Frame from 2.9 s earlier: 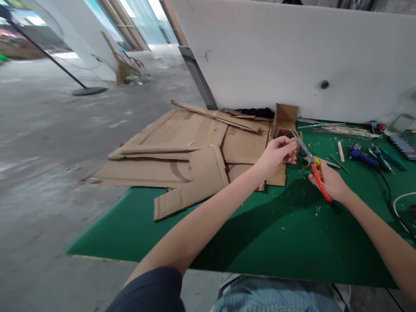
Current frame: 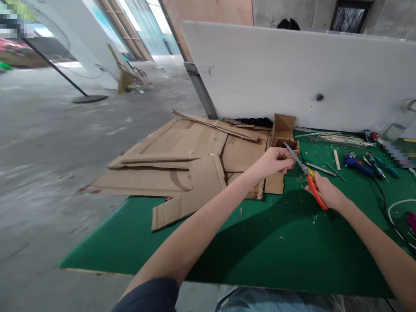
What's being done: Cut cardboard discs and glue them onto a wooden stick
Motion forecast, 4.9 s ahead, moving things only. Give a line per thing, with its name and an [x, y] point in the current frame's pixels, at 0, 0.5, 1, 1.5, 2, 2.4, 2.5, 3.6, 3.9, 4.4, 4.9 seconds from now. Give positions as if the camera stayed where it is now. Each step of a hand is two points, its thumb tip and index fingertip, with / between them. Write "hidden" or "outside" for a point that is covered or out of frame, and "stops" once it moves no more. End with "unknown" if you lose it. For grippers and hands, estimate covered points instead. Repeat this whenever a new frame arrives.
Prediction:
orange and yellow scissors: [307, 173] [312, 170] [317, 166] [315, 165] [312, 167] [309, 168] stops
left hand: [294, 162]/[292, 165] [293, 152]/[290, 156] [290, 147]/[286, 146] [289, 147]/[285, 147] [295, 152]/[292, 144] [296, 150]/[289, 148] [296, 150]/[291, 149] [295, 157]/[296, 159] [296, 157]/[297, 159] [292, 158]/[295, 160] [293, 159]/[295, 161]

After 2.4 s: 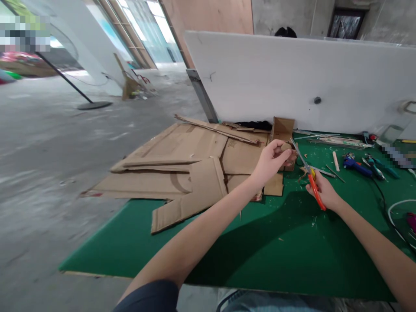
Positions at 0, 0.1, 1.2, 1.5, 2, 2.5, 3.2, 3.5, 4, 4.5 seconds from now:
left hand: [293, 151]/[288, 150] [294, 151]/[289, 151] [293, 158]/[294, 160] [294, 159]/[295, 160] [290, 159]/[293, 161] [291, 160]/[293, 162] [286, 156]/[288, 155] [287, 157]/[290, 156] [289, 160]/[291, 162] [286, 158]/[287, 160]

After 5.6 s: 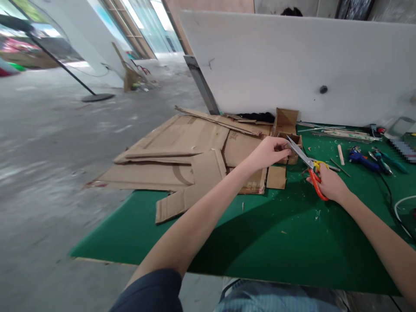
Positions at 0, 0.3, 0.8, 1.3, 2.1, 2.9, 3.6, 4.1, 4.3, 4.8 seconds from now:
left hand: [291, 152]/[292, 154] [290, 153]/[291, 155] [292, 152]/[293, 155] [291, 151]/[291, 155] [287, 151]/[285, 156] [296, 144]/[292, 145] [296, 144]/[299, 146] [296, 143]/[300, 148] [297, 145]/[300, 150] [298, 147]/[297, 153]

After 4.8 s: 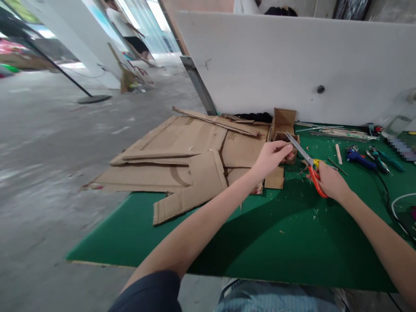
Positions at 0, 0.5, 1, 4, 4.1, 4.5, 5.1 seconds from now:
orange and yellow scissors: [311, 162] [321, 158] [315, 156] hidden hidden [310, 164] [311, 162]
small cardboard disc: [291, 146] [291, 176] stops
rectangular cardboard piece: [274, 179] [274, 179] [274, 179] [295, 129] [297, 133] [299, 133] [301, 137]
left hand: [295, 147]/[294, 153] [297, 177]/[292, 178] [292, 179]/[292, 174] [291, 138]/[287, 137] [293, 140]/[289, 138] [296, 141]/[290, 142] [299, 144]/[292, 144]
right hand: [308, 175]/[316, 173] [315, 168]/[320, 170] [312, 168]/[318, 171] unknown

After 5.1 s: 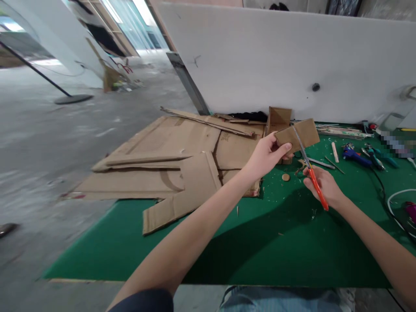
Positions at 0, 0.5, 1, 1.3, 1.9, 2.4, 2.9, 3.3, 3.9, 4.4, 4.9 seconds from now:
orange and yellow scissors: [307, 162] [309, 164] [308, 163] [304, 165] [298, 166] [294, 168] [306, 162] [318, 155] [326, 159] [316, 166] [310, 166]
rectangular cardboard piece: [297, 137] [299, 139] [302, 145] [295, 146] [287, 148] [288, 147] [302, 174] [305, 172] [290, 138] [287, 127] [295, 135]
small square cardboard piece: hidden hidden hidden hidden hidden [278, 158] [278, 178] stops
left hand: [295, 145]/[288, 144] [295, 146]/[290, 144] [299, 152]/[296, 148] [293, 151]/[292, 152] [288, 151]/[277, 158] [284, 158]/[270, 165] [274, 168]/[269, 163] [305, 179]/[304, 174] [282, 138]/[285, 130] [285, 132]/[278, 121] [296, 143]/[286, 131]
right hand: [302, 179]/[304, 178] [301, 177]/[305, 176] [301, 177]/[306, 178] [299, 180]/[307, 185] [296, 178]/[304, 194] [292, 183]/[307, 195] [305, 172]/[308, 189] [316, 160]/[314, 179] [306, 169]/[305, 169] [297, 181]/[298, 171] [295, 183]/[296, 170]

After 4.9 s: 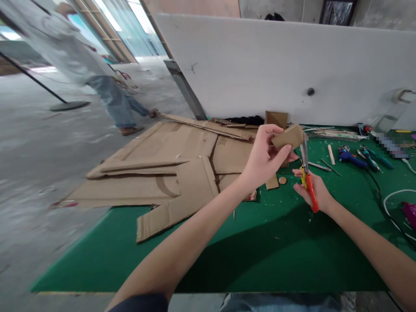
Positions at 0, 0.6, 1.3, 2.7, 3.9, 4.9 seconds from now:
rectangular cardboard piece: [288, 139] [288, 141] [292, 144] [292, 147] [291, 149] [284, 146]
left hand: [290, 146]/[280, 135] [291, 151]/[282, 139] [294, 150]/[288, 155] [293, 153]/[287, 159] [293, 154]/[288, 161] [290, 152]/[287, 152]
right hand: [292, 186]/[293, 173] [292, 186]/[293, 173] [295, 181]/[299, 182] unknown

